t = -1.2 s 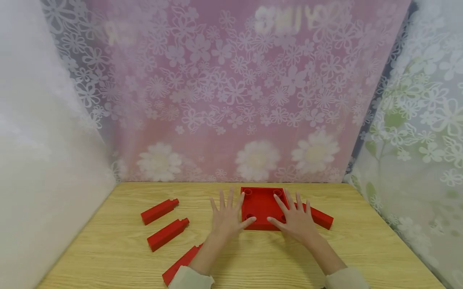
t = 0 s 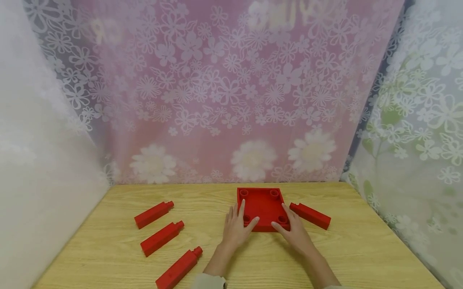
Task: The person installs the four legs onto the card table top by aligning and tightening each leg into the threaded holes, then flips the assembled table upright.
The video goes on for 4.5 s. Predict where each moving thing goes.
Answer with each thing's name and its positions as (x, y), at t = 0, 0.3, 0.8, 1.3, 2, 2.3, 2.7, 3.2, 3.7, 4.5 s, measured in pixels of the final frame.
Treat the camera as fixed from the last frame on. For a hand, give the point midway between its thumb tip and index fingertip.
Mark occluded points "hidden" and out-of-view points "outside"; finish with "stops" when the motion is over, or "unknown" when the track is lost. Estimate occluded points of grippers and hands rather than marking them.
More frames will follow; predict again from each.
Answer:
red square table top: (261, 209) (261, 209) (261, 209) (257, 214) (253, 221) (252, 224) (250, 228) (249, 230) stops
left hand: (255, 208) (253, 210) (253, 213) (249, 218) (245, 225) (244, 228) unknown

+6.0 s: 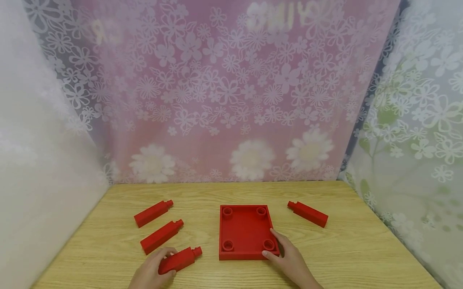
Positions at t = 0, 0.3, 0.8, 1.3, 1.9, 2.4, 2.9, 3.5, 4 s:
red table leg: (178, 261) (178, 261) (184, 248) (194, 236) (204, 221) (208, 213) (210, 210) (212, 206) (213, 201)
left hand: (183, 263) (184, 261) (190, 246) (198, 235) (207, 221) (212, 212) (214, 207) (214, 198) (216, 192)

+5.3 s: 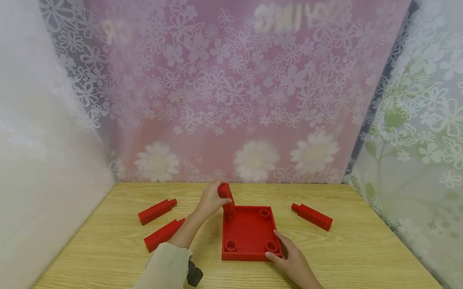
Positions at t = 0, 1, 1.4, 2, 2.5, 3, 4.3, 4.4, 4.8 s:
left hand: (234, 191) (237, 186) (237, 185) (241, 184) (239, 185) (238, 184) (240, 185) stops

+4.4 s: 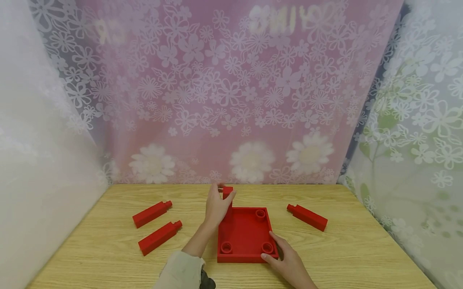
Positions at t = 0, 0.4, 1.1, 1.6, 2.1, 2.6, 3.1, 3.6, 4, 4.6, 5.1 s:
left hand: (235, 187) (235, 188) (234, 187) (235, 189) (234, 189) (236, 188) (236, 190) (235, 190) (234, 190) (200, 201) (173, 217)

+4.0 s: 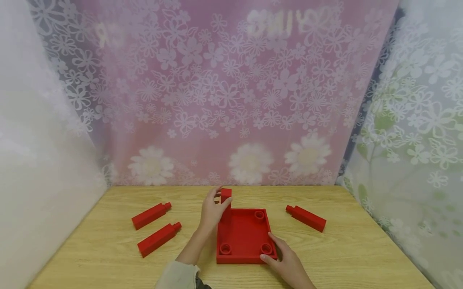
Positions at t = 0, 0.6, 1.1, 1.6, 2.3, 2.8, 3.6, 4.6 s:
red table leg: (158, 239) (158, 239) (158, 239) (159, 239) (160, 237) (162, 237) (172, 231) (199, 220)
left hand: (232, 191) (199, 202) (172, 218) (166, 232) (166, 235) (167, 235) (177, 229) (203, 220)

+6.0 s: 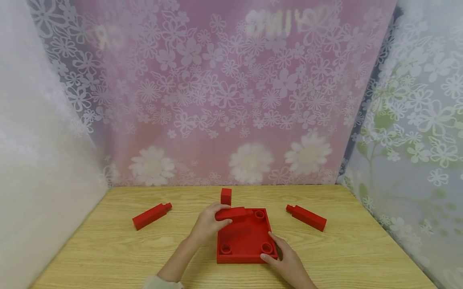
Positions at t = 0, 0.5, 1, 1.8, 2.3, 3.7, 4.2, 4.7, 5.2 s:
red table leg: (233, 214) (242, 212) (247, 207) (251, 198) (257, 197) (261, 202) stops
left hand: (236, 214) (245, 210) (251, 203) (259, 190) (265, 188) (268, 189) (267, 187) (271, 187) (271, 188)

